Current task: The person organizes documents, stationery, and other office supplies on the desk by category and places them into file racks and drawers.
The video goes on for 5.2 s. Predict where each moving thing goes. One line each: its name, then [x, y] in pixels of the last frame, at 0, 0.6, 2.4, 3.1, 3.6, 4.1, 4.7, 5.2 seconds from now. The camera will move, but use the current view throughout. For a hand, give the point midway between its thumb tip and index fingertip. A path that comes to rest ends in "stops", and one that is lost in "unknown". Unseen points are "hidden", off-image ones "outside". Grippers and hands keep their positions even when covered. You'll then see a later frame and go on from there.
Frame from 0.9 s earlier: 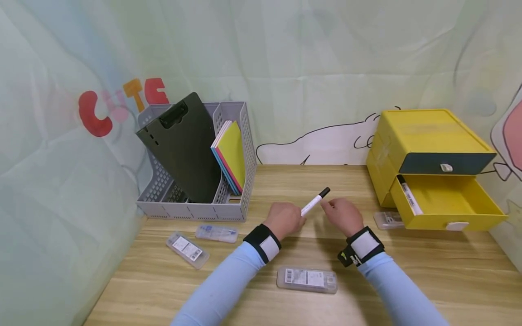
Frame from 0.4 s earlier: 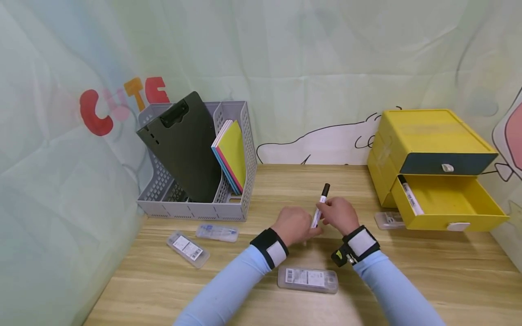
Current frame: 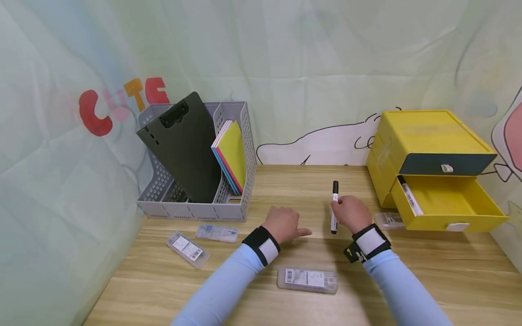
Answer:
white marker with black cap: [334, 207] [360, 195] hidden [422, 195] [417, 196] [417, 196] [417, 196] hidden
yellow drawer with white handle: [447, 205] [447, 205] [447, 205] [447, 205] [447, 205] [446, 205] [442, 199] [430, 187]
left hand: [291, 229] [280, 223] [279, 226] stops
right hand: [323, 207] [350, 199] unknown

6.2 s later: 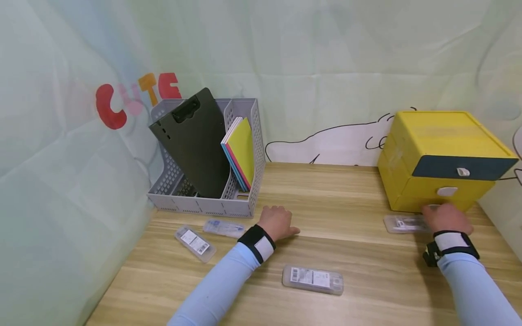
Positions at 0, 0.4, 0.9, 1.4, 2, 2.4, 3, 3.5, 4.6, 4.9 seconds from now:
yellow drawer with white handle: [427, 206] [438, 211] [445, 226] [450, 234] stops
clear plastic compass case: [409, 224] [409, 224] [409, 224] [409, 224] [425, 273] [419, 275] [374, 260] [388, 227] [412, 226] hidden
right hand: [419, 215] [424, 226] [437, 256] [446, 270] [418, 276] [408, 273] [364, 261] [380, 232] [404, 225] unknown

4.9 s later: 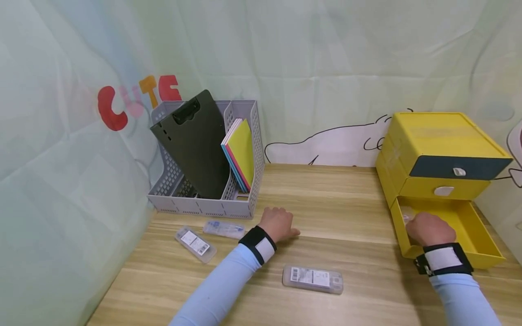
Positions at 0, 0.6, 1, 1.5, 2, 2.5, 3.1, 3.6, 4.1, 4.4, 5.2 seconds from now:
plastic case with barcode label: [312, 279] [312, 279] [312, 279] [313, 279] [316, 269] [313, 260] [324, 232] [334, 221] [343, 211] [351, 207] [430, 216]
left hand: [282, 229] [290, 232] [295, 247] [293, 265] [294, 260] [301, 254] [302, 234] [294, 215] [291, 222] [290, 225] [291, 228]

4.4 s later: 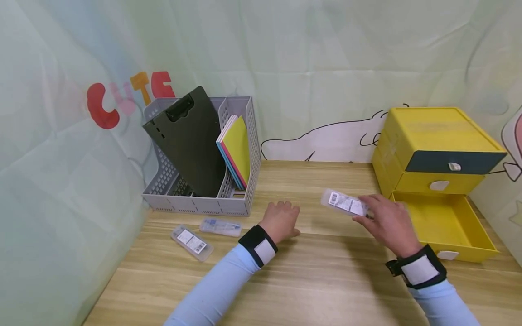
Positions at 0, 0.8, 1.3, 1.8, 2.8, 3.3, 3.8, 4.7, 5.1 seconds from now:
plastic case with barcode label: [347, 204] [425, 211] [429, 218] [421, 223] stops
clear case with blue compass: [220, 227] [220, 227] [220, 227] [220, 227] [220, 227] [214, 228] [240, 228] [292, 227] [304, 214]
left hand: [287, 223] [288, 225] [289, 227] [288, 226] [245, 220] [231, 217] [248, 223] [287, 207] [290, 199]
right hand: [345, 208] [421, 222] [424, 227] [420, 235] [376, 209] [369, 210] [365, 212] [347, 220] [341, 221]

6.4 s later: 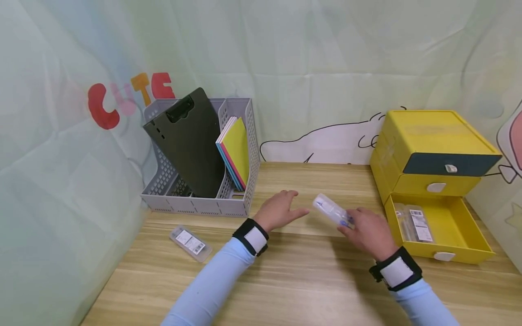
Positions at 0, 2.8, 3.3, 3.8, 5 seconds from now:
clear case with blue compass: [335, 212] hidden [439, 226] stops
left hand: [293, 201] [281, 214] [269, 217] [238, 227] unknown

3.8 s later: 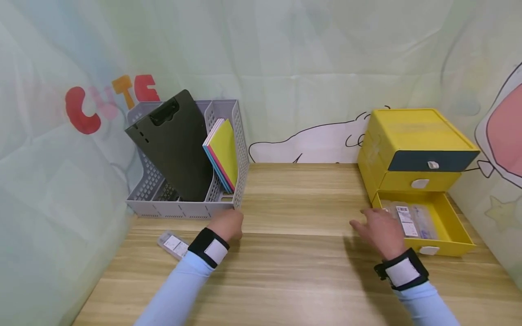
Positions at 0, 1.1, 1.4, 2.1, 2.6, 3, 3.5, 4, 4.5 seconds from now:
plastic case with barcode label: [177, 247] [185, 251] [187, 252] [225, 239] [269, 224] [299, 226] [316, 220] [380, 205] [436, 208]
right hand: [346, 217] [340, 217] [340, 217] [338, 218] [326, 219] [298, 228] [315, 227] [375, 218] [433, 223]

